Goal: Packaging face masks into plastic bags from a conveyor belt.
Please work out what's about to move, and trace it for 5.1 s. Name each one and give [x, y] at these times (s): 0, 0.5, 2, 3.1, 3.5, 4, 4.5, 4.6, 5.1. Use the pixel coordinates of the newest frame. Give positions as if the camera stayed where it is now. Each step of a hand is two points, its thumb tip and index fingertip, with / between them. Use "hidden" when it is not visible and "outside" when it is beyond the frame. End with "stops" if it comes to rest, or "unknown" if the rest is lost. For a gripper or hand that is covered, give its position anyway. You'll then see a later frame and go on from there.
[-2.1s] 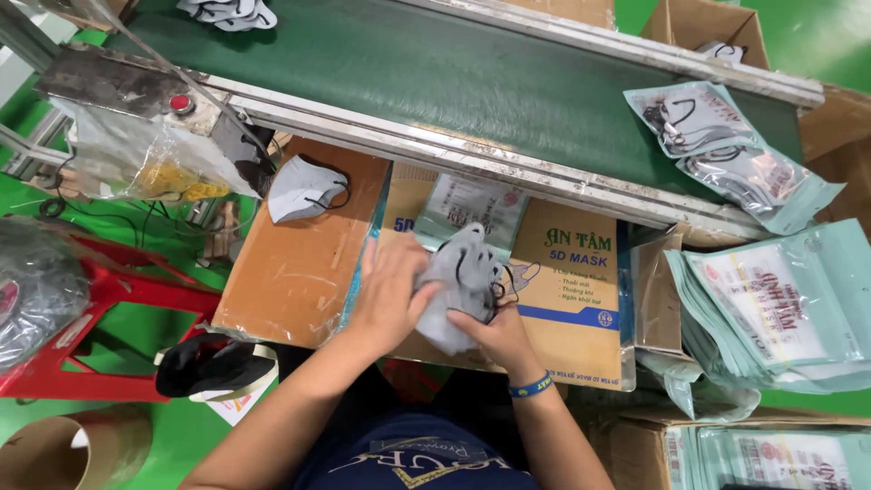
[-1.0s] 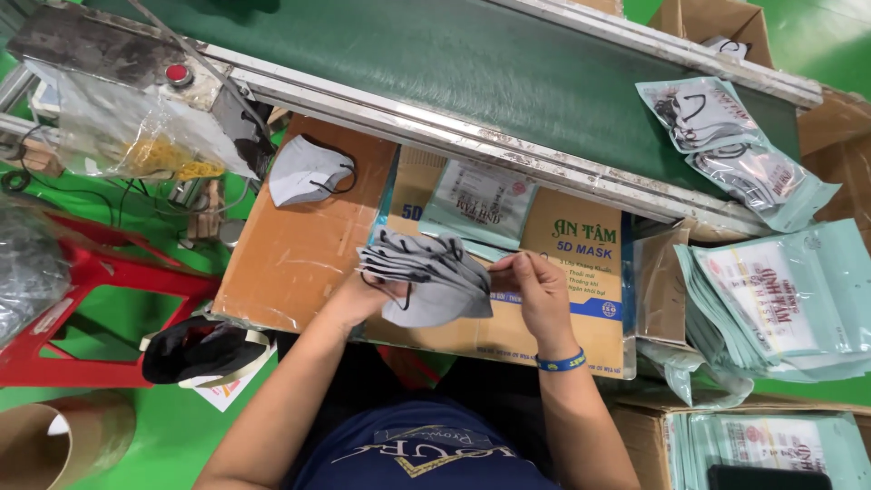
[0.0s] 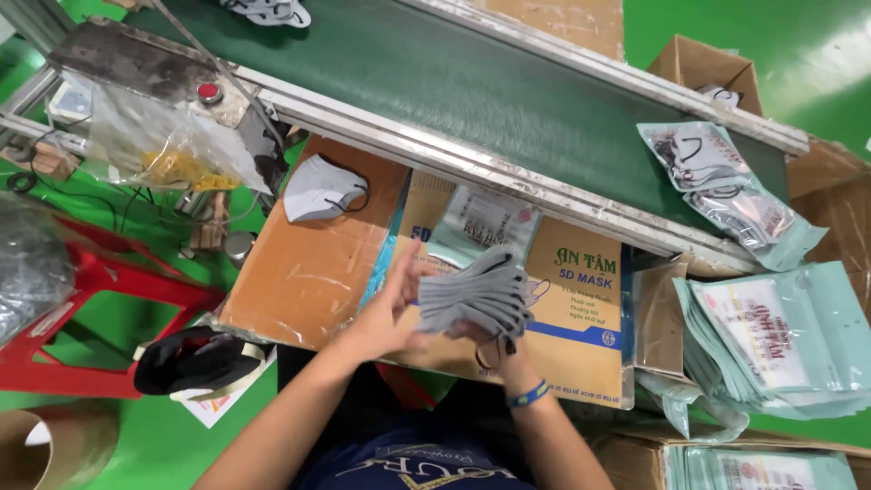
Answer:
stack of grey face masks: [474, 295] [416, 320] [452, 274] [476, 383] [466, 398] [659, 262] [723, 200] stops
teal plastic mask bag: [485, 226] [481, 226] [486, 268] [477, 365] [463, 387] [669, 233] [740, 199] stops
stack of grey face masks: hidden hidden [316, 27] [316, 27] [316, 27] [316, 27] [336, 30] [342, 34] [478, 268]
left hand: [435, 347]/[429, 257] [412, 312]/[423, 269] [434, 281]/[449, 272] [462, 358]/[459, 330] [458, 371]/[454, 351] [459, 218]/[457, 188] [366, 55]/[367, 51] [376, 52]/[377, 50] [439, 296]/[429, 194]
right hand: [453, 331]/[449, 307] [479, 262]/[483, 263] [448, 306]/[456, 262] [486, 354]/[481, 338] [498, 360]/[497, 358] [755, 228]/[744, 237] [624, 300]/[635, 286] [592, 280]/[606, 262] [488, 300]/[493, 271]

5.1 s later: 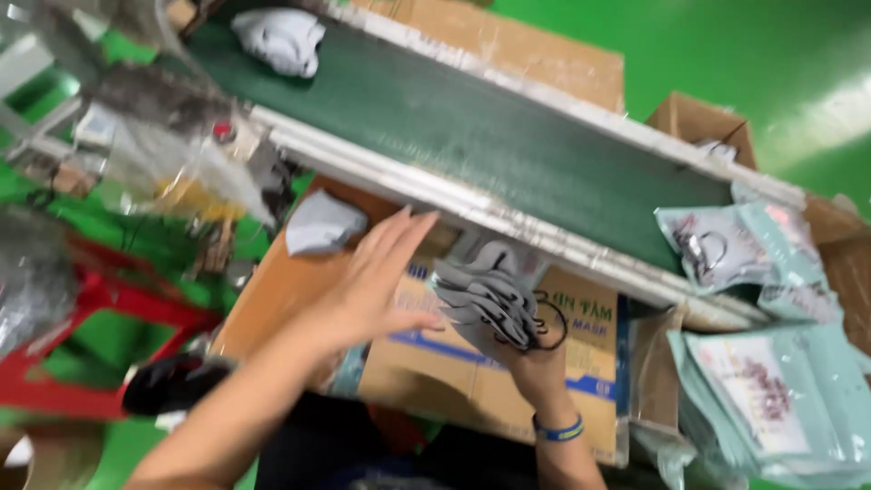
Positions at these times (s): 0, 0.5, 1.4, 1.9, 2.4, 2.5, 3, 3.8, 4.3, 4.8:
stack of grey face masks: [487, 299] [443, 335] [472, 353] [431, 360] [450, 355] [450, 330] [469, 281] [466, 455] [493, 467] [735, 272]
teal plastic mask bag: [497, 259] [497, 259] [497, 259] [497, 274] [487, 269] [491, 272] [497, 287] [462, 450] [487, 450] [739, 272]
left hand: [444, 326]/[442, 229] [421, 355]/[425, 308] [433, 394]/[440, 318] [426, 350]/[449, 310] [454, 344]/[464, 320] [443, 326]/[454, 313] [457, 297]/[462, 288] [457, 418]/[451, 401] [434, 447]/[428, 429] [403, 210]/[400, 174]
right hand: [491, 334]/[497, 306] [443, 374]/[454, 327] [464, 379]/[461, 359] [485, 309]/[487, 297] [486, 271]/[480, 260] [496, 267]/[485, 262] [462, 309]/[470, 272] [486, 413]/[482, 406] [526, 409]/[516, 400] [867, 333]/[865, 298]

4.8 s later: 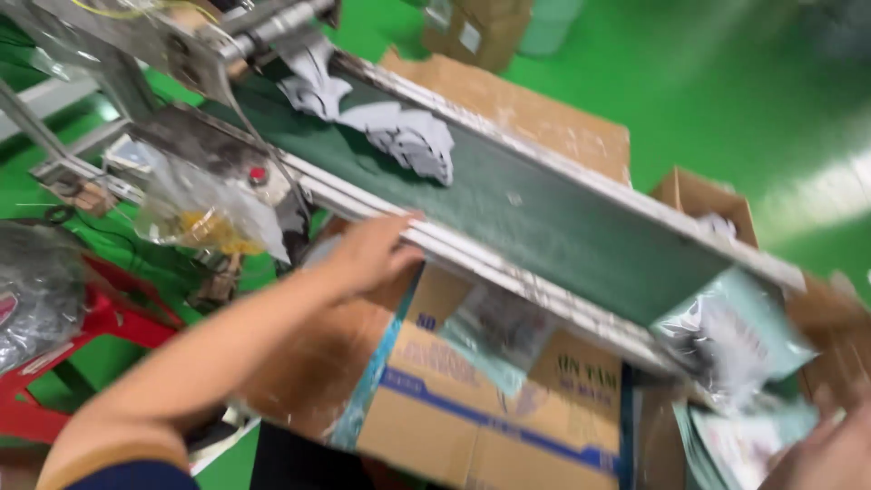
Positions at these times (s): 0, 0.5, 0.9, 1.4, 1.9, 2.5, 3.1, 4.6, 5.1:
stack of grey face masks: [404, 136] [402, 144] [502, 231] [482, 387] [442, 386] [434, 420] [462, 395] [468, 364] hidden
teal plastic mask bag: [498, 333] [498, 333] [498, 333] [498, 333] [498, 333] [498, 333] [506, 308] [508, 347] [476, 408]
left hand: [419, 253]/[420, 219] [410, 165]/[421, 157] [479, 241]/[469, 185] [464, 423]/[493, 361] [430, 408]/[445, 348] [410, 414]/[429, 374] [464, 394]/[472, 367] [445, 392]/[459, 368] unknown
right hand: [856, 406]/[852, 371] [640, 413]/[653, 399] [435, 335]/[507, 278] [471, 402]/[491, 371] [427, 411]/[443, 363] [471, 394]/[469, 375] [507, 320]/[508, 310] [466, 404]/[482, 359] unknown

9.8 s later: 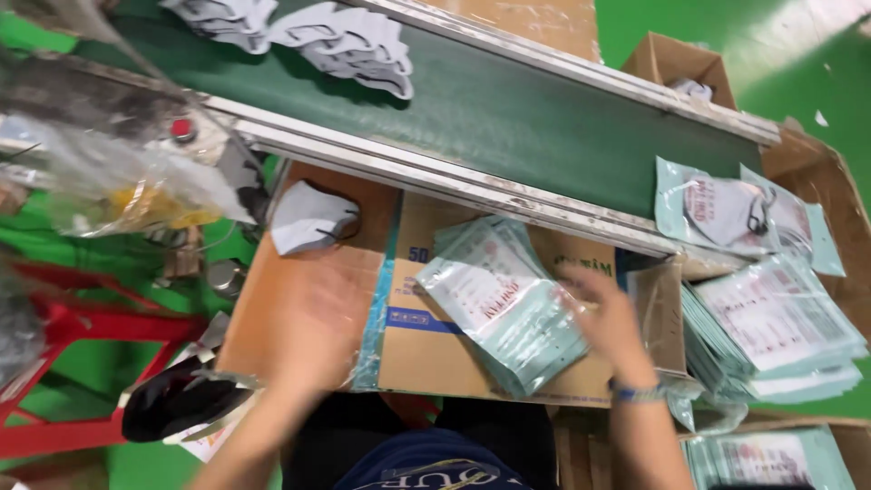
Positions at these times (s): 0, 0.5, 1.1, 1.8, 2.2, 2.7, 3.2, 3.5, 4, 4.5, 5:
stack of empty teal bags: [504, 302] [509, 295] [525, 289] stops
stack of grey face masks: [351, 48] [351, 48] [327, 51] [389, 296] [375, 334] [386, 334] [389, 350] [415, 336] [456, 359] [511, 383] [508, 380]
teal plastic mask bag: hidden hidden hidden [519, 282] [519, 282] [519, 282] [519, 282] [519, 282] [522, 267] [516, 267] [523, 265]
left hand: [338, 309]/[339, 290] [457, 273]/[451, 243] [343, 62]/[348, 51] [373, 343]/[374, 239] [360, 348]/[359, 309] [365, 357]/[368, 313] [379, 354]/[375, 315] [382, 407]/[373, 317] [425, 356]/[457, 304] [496, 370]/[500, 347] [486, 360]/[500, 342]
right hand: [555, 294]/[563, 267] [586, 337]/[603, 312] [579, 304]/[583, 290] [412, 319]/[411, 274] [390, 354]/[388, 299] [405, 377]/[399, 307] [397, 360]/[386, 318] [406, 370]/[391, 346] [537, 304]/[530, 290] [532, 299]/[537, 296] [518, 286]/[505, 277]

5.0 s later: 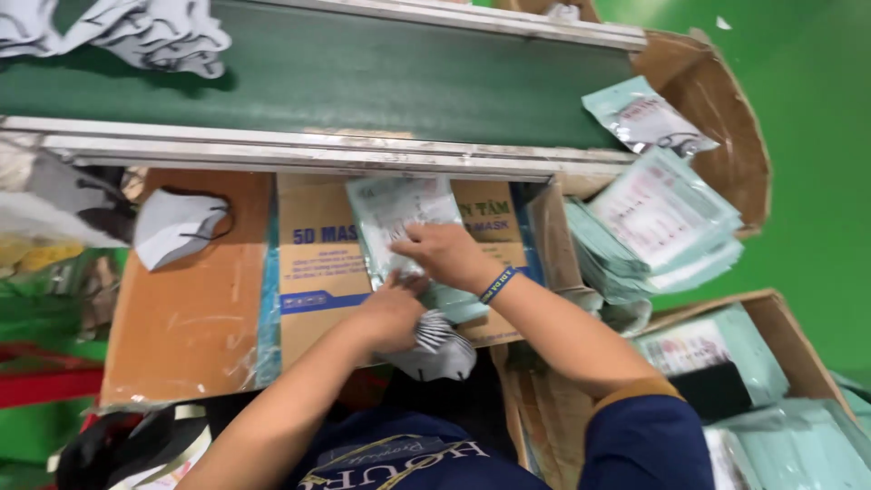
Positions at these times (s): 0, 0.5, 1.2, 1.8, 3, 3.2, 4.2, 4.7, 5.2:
stack of grey face masks: [433, 347] [361, 286] [401, 292] [418, 360] [522, 123] stops
teal plastic mask bag: [408, 229] [441, 241] [383, 309] [409, 348] [510, 133] stops
stack of grey face masks: [161, 34] [161, 34] [161, 34] [161, 34] [146, 24] [224, 56] [210, 348] [248, 351] [265, 400]
left hand: [406, 332]/[421, 312] [349, 277]/[360, 259] [399, 325]/[412, 305] [401, 334]/[395, 316] [209, 53]/[218, 31] [250, 70]/[225, 9] [266, 358]/[238, 299] [286, 352]/[261, 298] [251, 379]/[264, 343]
right hand: [422, 252]/[406, 246] [418, 252]/[406, 240] [386, 345]/[365, 321] [445, 316]/[433, 310] unknown

